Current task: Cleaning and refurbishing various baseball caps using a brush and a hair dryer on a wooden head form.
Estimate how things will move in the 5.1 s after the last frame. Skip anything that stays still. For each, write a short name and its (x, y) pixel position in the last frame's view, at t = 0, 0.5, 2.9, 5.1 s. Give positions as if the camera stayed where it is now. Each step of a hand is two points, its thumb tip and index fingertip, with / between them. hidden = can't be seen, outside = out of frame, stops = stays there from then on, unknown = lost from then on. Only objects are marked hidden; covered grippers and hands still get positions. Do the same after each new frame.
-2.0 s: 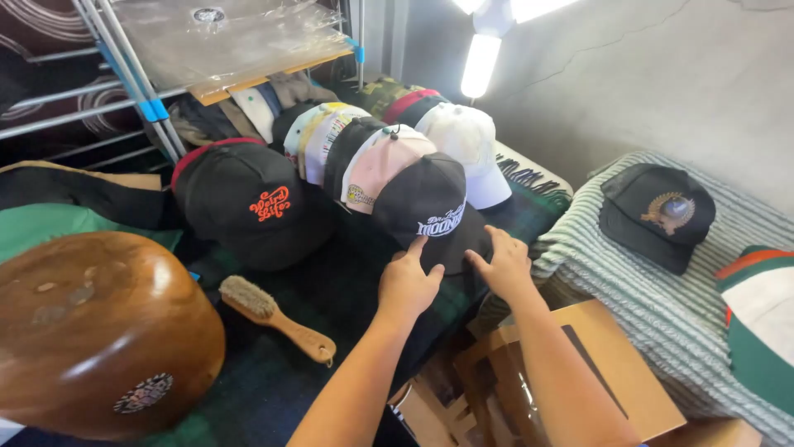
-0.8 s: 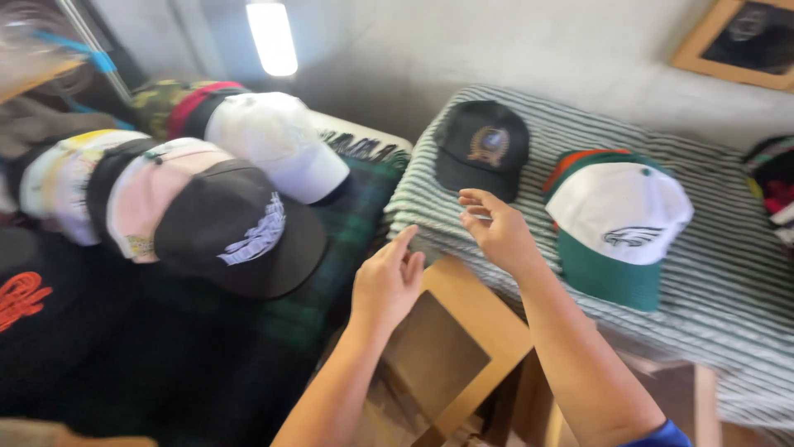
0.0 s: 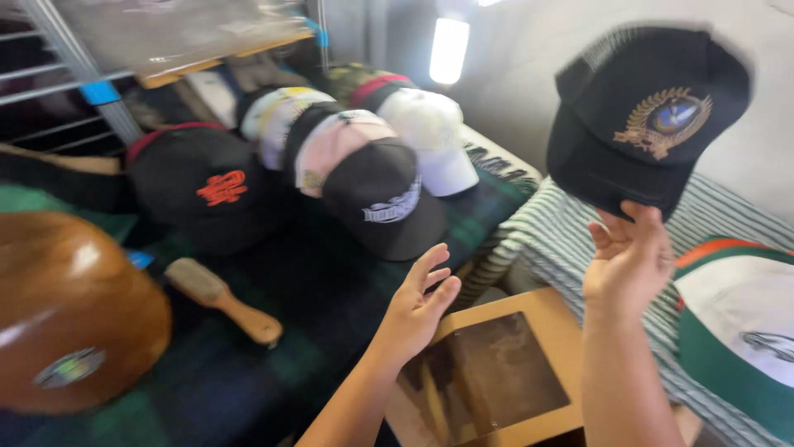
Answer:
black mesh trucker cap with gold laurel emblem: (648, 118) (155, 321) (22, 322) outside
left hand: (454, 280)/(445, 249) (62, 338)/(66, 303) outside outside
right hand: (653, 212)/(630, 209) (236, 264)/(254, 264) unknown

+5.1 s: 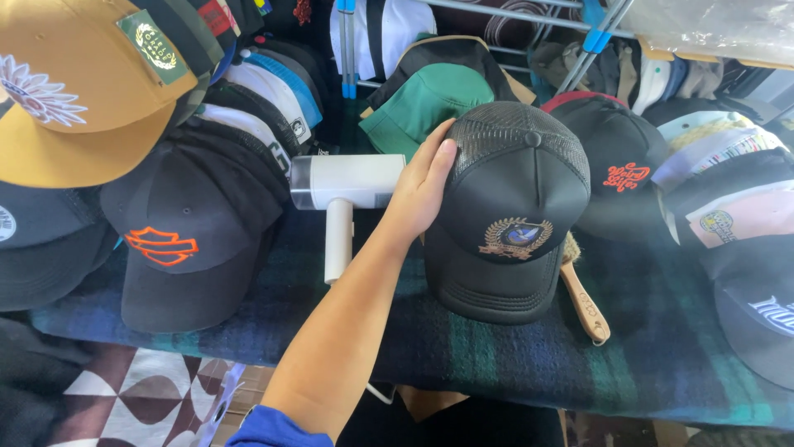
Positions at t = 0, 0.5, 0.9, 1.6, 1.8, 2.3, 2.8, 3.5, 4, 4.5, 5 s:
black mesh trucker cap with gold laurel emblem: (506, 211) (509, 212) (510, 211) (504, 211) (490, 214) (475, 220) (475, 220) (487, 204) (497, 200) (499, 202) (498, 209)
wooden bristle brush: (581, 288) (581, 288) (575, 262) (558, 122) (515, 73) (408, 200) (493, 97) (612, 195) (591, 152) (538, 134) (511, 71)
left hand: (450, 141)/(455, 120) (449, 140)/(455, 119) (452, 139)/(457, 117) (437, 143)/(455, 117) (425, 140)/(448, 116) (348, 135)/(416, 114) (336, 129)/(400, 104) (458, 152)/(455, 113) (488, 190)/(463, 109) (505, 225)/(448, 103) (481, 236)/(452, 115)

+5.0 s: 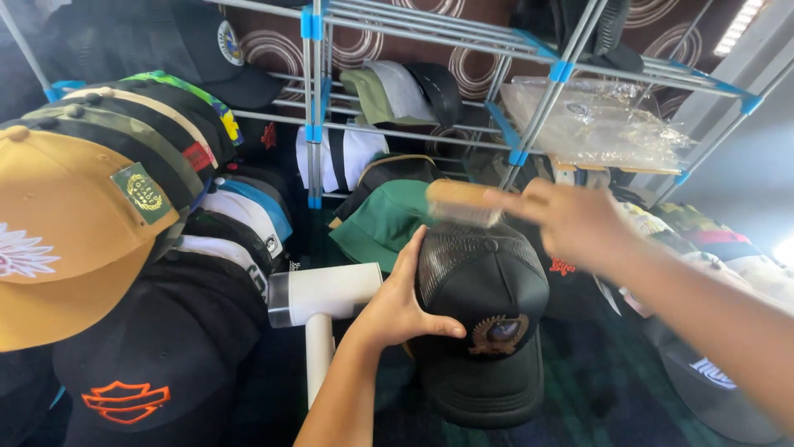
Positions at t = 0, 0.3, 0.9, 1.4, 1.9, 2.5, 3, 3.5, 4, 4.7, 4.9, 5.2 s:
wooden bristle brush: (471, 202) (478, 208) (532, 240) (516, 228) (572, 329) (515, 368) (550, 350) (518, 358) (535, 352) (519, 374) (487, 400) (603, 302)
right hand: (543, 229)/(490, 215) (548, 223)/(496, 208) (588, 276)/(553, 262) (548, 293)/(538, 252) (592, 384)/(587, 337) (524, 442)/(522, 399) (538, 410)/(563, 371) (556, 344)/(551, 337) (551, 371)/(548, 353) (528, 374)/(553, 375) (508, 392)/(529, 381) (616, 313)/(634, 337)

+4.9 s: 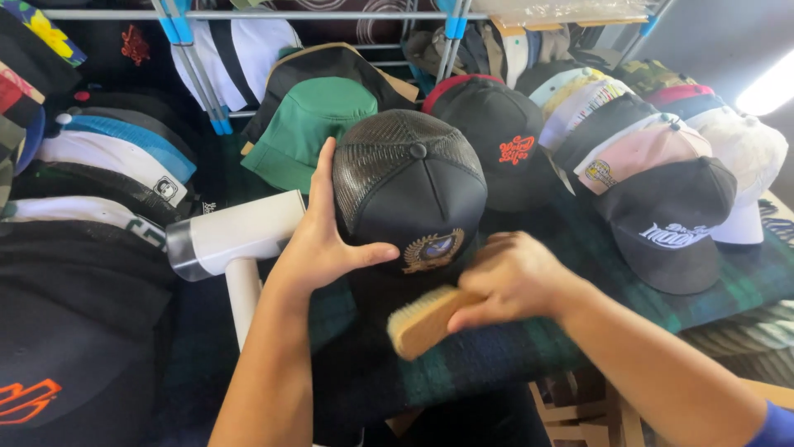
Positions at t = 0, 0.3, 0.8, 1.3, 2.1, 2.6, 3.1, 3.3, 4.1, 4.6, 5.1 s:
black mesh trucker cap with gold laurel emblem: (409, 217) (412, 221) (417, 220) (409, 228) (418, 222) (413, 200) (417, 227) (415, 219) (410, 223) (407, 217) (404, 224)
wooden bristle brush: (432, 318) (556, 188) (437, 122) (327, 134) (533, 258) (340, 267) (595, 223) (449, 273) (482, 304) (399, 286) (453, 126)
left hand: (399, 253)/(325, 137) (400, 250)/(327, 136) (397, 251)/(325, 137) (238, 179)/(270, 140) (274, 188)/(329, 145) (258, 184)/(334, 145) (267, 184)/(335, 144) (265, 183)/(336, 145) (269, 192)/(334, 149) (256, 186)/(336, 142) (254, 187)/(336, 141)
right hand: (451, 307)/(474, 289) (568, 199)/(587, 219) (460, 142)/(502, 146) (320, 127)/(377, 100) (519, 274)/(582, 251) (422, 276)/(348, 271) (662, 239)/(607, 219) (524, 268)/(460, 265) (538, 304)/(503, 293) (471, 294)/(416, 291) (497, 161)/(477, 125)

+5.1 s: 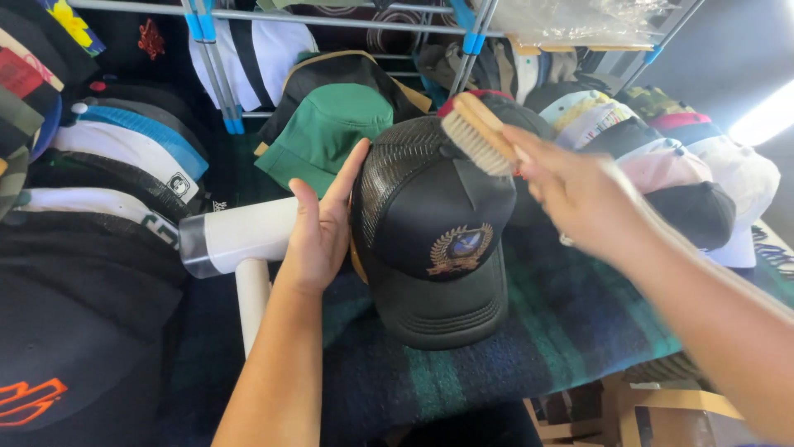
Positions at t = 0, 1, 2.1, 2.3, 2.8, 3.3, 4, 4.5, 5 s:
black mesh trucker cap with gold laurel emblem: (434, 230) (468, 231) (435, 243) (433, 235) (425, 216) (427, 230) (425, 224) (401, 219) (432, 241)
wooden bristle brush: (486, 137) (601, 318) (506, 180) (528, 172) (517, 265) (393, 288) (513, 303) (587, 267) (503, 105)
left hand: (296, 185)/(371, 144) (484, 282)/(480, 244) (483, 242)/(501, 194) (519, 251)/(529, 196) (483, 348)/(495, 308) (350, 335)/(359, 299) (471, 361)/(492, 321) (534, 323)/(558, 277) (486, 127)/(492, 112)
right hand: (529, 172)/(508, 137) (622, 349)/(580, 312) (485, 193)/(457, 181) (482, 196)/(457, 184) (478, 212)/(457, 197) (481, 214)/(457, 195) (478, 210)/(453, 197) (459, 245)/(437, 208) (483, 206)/(459, 191)

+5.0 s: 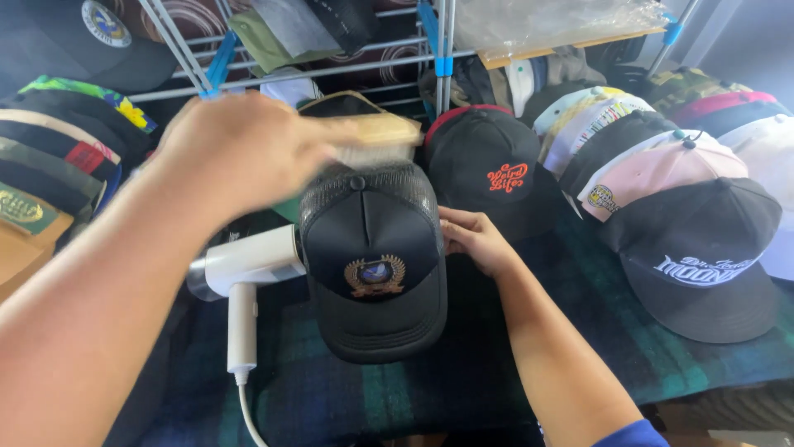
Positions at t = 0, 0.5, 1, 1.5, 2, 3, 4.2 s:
wooden bristle brush: (366, 137) (420, 150) (305, 154) (312, 358) (325, 311) (316, 275) (487, 232)
left hand: (338, 160)/(371, 142) (414, 149)/(396, 140) (249, 192)/(233, 206) (218, 396)/(287, 385) (258, 333)/(274, 304) (282, 332)/(280, 301) (470, 291)/(459, 266)
right hand: (439, 222)/(424, 208) (431, 218)/(423, 203) (429, 219)/(419, 202) (457, 244)/(451, 251) (442, 278)/(423, 285) (438, 293)/(433, 298) (518, 220)/(480, 195)

